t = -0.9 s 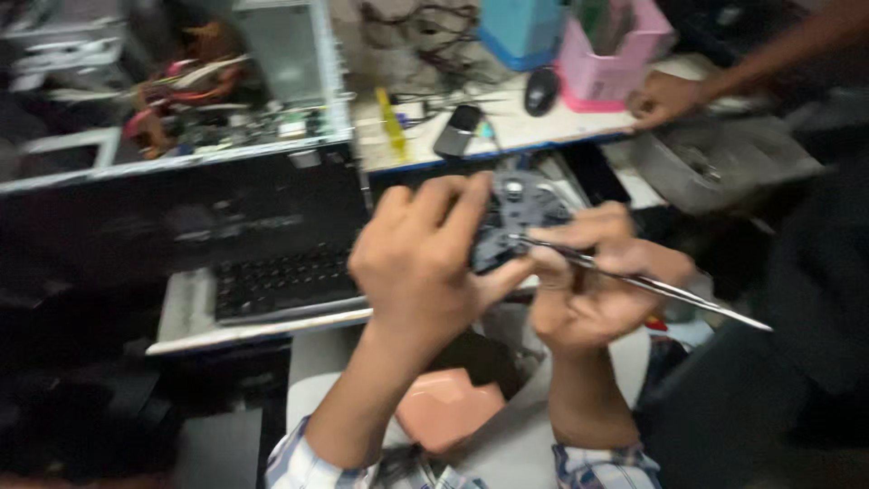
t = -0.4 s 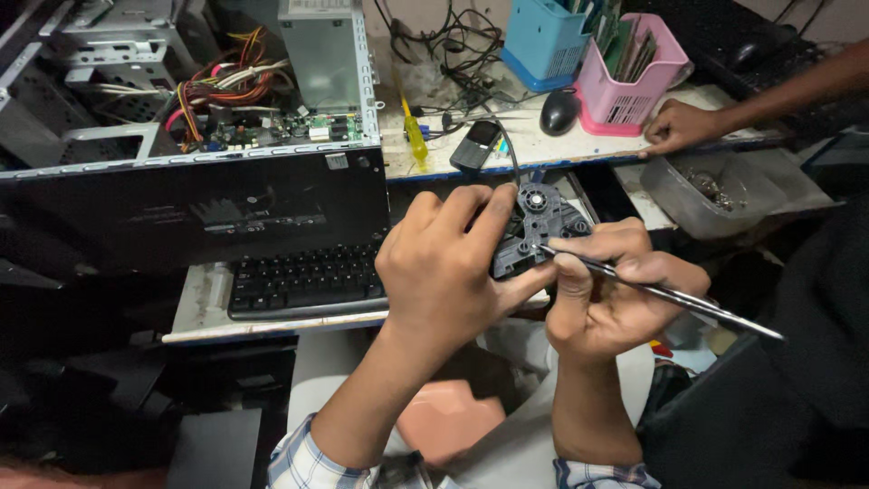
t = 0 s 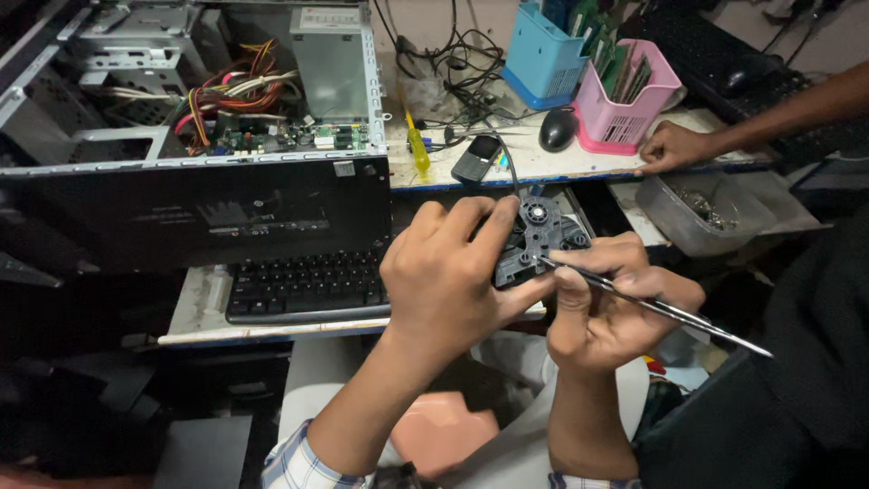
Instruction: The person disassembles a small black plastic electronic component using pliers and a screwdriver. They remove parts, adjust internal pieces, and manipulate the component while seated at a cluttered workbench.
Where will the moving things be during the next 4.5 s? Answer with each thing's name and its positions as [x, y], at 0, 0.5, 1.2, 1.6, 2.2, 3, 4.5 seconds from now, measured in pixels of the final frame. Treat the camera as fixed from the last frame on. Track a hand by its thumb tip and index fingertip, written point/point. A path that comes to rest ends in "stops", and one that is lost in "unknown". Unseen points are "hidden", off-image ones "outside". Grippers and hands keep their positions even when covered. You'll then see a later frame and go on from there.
long metal tweezers: [654, 306] [654, 301] [648, 307] [644, 312] [642, 313] [664, 283] [656, 258]
right hand: [563, 267]/[626, 284] [563, 262]/[624, 281] [560, 270]/[625, 283] [562, 274]/[624, 288] [566, 272]/[623, 289] [575, 258]/[628, 271] [565, 244]/[623, 252]

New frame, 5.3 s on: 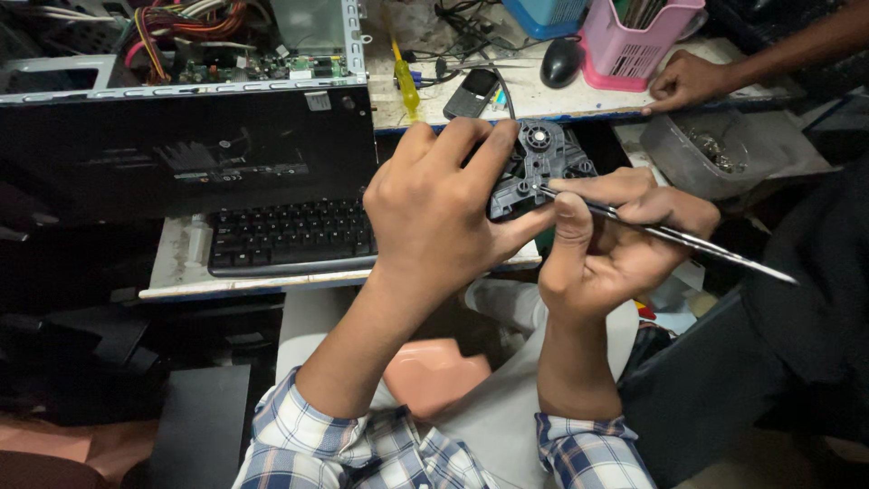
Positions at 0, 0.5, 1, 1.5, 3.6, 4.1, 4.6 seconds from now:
long metal tweezers: [665, 234] [649, 249] [697, 273] [598, 180] [575, 174] stops
left hand: [555, 202]/[509, 125] [547, 206]/[508, 120] [569, 199]/[507, 126] [569, 202]/[517, 128] [329, 257]/[310, 237] [324, 229]/[292, 199] [329, 234]/[300, 204]
right hand: [569, 189]/[628, 210] [566, 197]/[622, 220] [653, 225]/[704, 232] [586, 190]/[599, 183] unknown

